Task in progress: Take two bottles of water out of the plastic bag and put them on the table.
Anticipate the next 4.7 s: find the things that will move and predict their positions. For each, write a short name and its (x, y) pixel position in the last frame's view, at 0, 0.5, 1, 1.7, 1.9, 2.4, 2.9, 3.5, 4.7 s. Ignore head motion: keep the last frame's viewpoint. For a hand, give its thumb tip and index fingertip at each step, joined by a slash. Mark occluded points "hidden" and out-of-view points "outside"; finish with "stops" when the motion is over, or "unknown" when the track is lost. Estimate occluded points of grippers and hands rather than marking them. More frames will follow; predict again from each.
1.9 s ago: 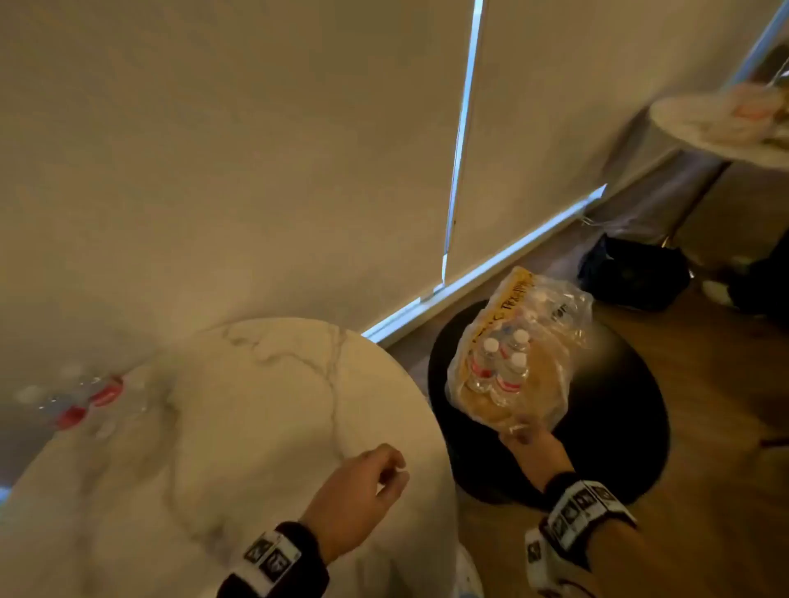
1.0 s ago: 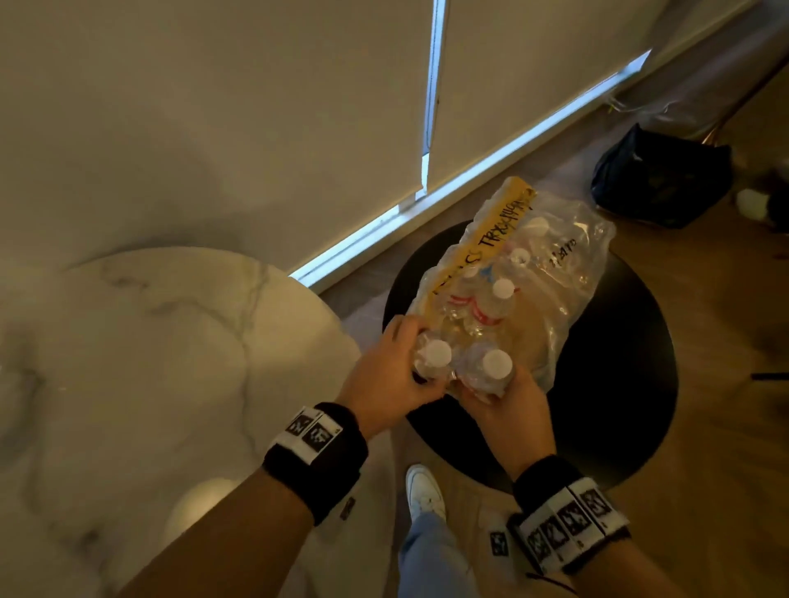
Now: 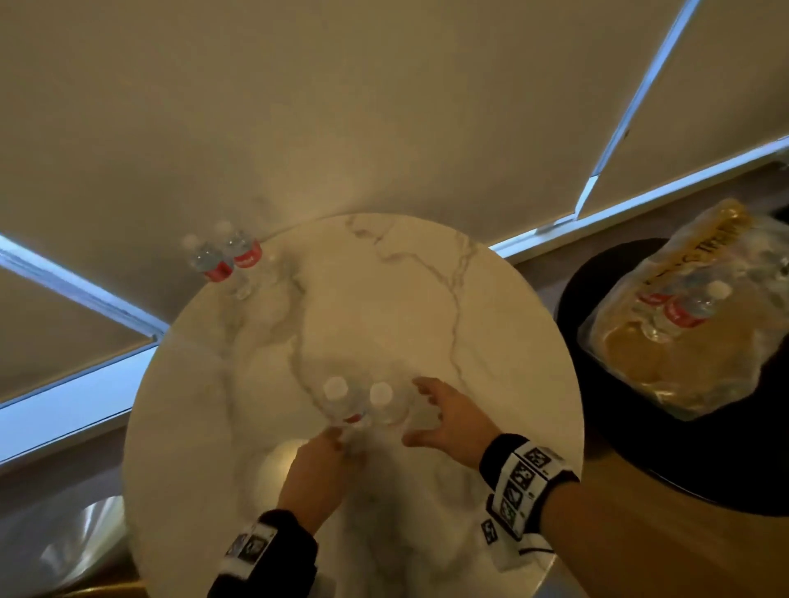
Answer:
small water bottle with red label: (656, 300) (656, 300) (661, 290) (548, 396) (429, 468) (345, 480) (354, 469) hidden hidden
small water bottle with red label: (685, 311) (685, 311) (694, 315) (602, 421) (482, 483) (393, 481) (401, 478) hidden hidden
small water bottle with red label: hidden hidden hidden (680, 290) (680, 290) (680, 290) (680, 290) (676, 283) (667, 335)
small water bottle with red label: (724, 276) (724, 276) (724, 276) hidden hidden hidden hidden (725, 273) (739, 337)
left hand: (368, 447)/(362, 436) (631, 360)/(624, 364) (679, 304)/(667, 284) (562, 415)/(542, 377) (448, 474)/(434, 439) (374, 514)/(339, 478) (573, 519)/(542, 491) (678, 294)/(673, 285) (702, 357)/(671, 334)
right hand: (400, 437)/(413, 384) (674, 331)/(688, 331) (667, 322)/(672, 315) (565, 448)/(576, 401) (454, 516)/(467, 466) (394, 524)/(413, 462) (624, 408)/(625, 422) (705, 288)/(701, 291) (729, 364)/(717, 327)

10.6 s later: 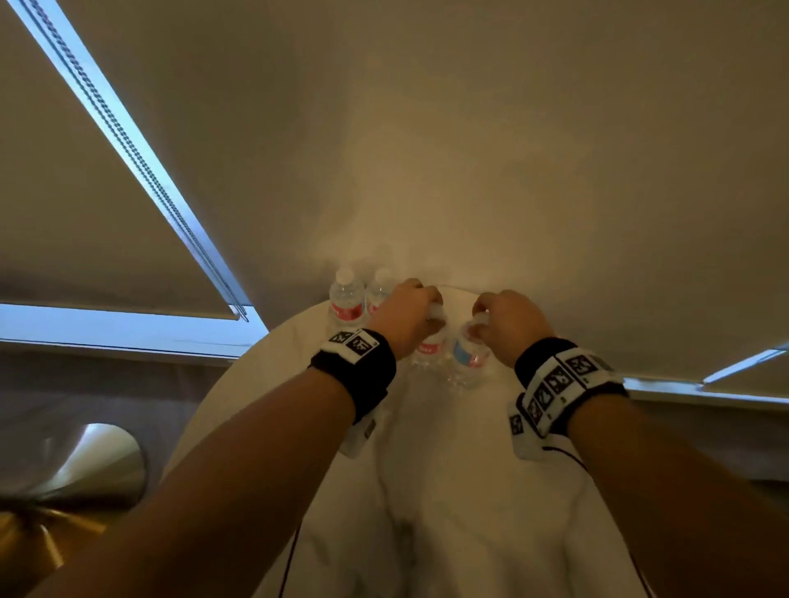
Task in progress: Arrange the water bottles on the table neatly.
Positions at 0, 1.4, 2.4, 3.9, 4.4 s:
small water bottle with red label: (428, 342) (416, 296) stops
small water bottle with red label: (467, 351) (450, 302) stops
small water bottle with red label: outside outside (348, 368) (344, 335) (344, 335)
small water bottle with red label: outside outside (396, 370) (380, 333) (380, 333)
small water bottle with red label: outside outside hidden outside (395, 458)
small water bottle with red label: outside outside hidden outside (439, 457)
left hand: (440, 315)/(435, 300) (451, 582)/(450, 564) (343, 350)/(348, 331) outside (400, 452)/(397, 419)
right hand: (471, 328)/(478, 316) outside/(469, 566) (395, 360)/(392, 348) outside (441, 465)/(432, 435)

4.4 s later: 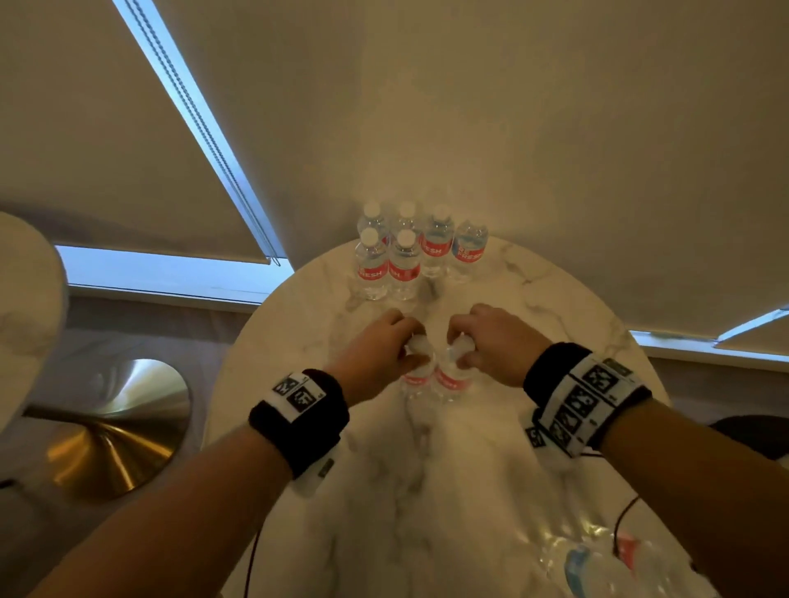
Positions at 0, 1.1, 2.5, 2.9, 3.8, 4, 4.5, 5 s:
small water bottle with red label: (417, 367) (433, 261) stops
small water bottle with red label: (455, 370) (467, 273) (467, 273) (467, 273) (467, 273) hidden hidden hidden
small water bottle with red label: (582, 570) (582, 570) (510, 381) (513, 368) (521, 304) (518, 275) (509, 277) (510, 276)
small water bottle with red label: (641, 557) (641, 557) (559, 391) (560, 388) (548, 312) (537, 270) (517, 240) (513, 239)
left hand: (422, 356)/(419, 332) (500, 372)/(494, 346) (521, 386)/(513, 363) (528, 371)/(517, 349) (530, 290)/(527, 271) (525, 260)/(523, 247) (517, 262)/(514, 250) (519, 266)/(512, 252)
right hand: (458, 365)/(450, 342) (561, 398)/(562, 383) (583, 378)/(576, 368) (623, 390)/(620, 384) (566, 296)/(568, 288) (546, 251)/(553, 240) (522, 225)/(520, 220) (516, 225)/(514, 220)

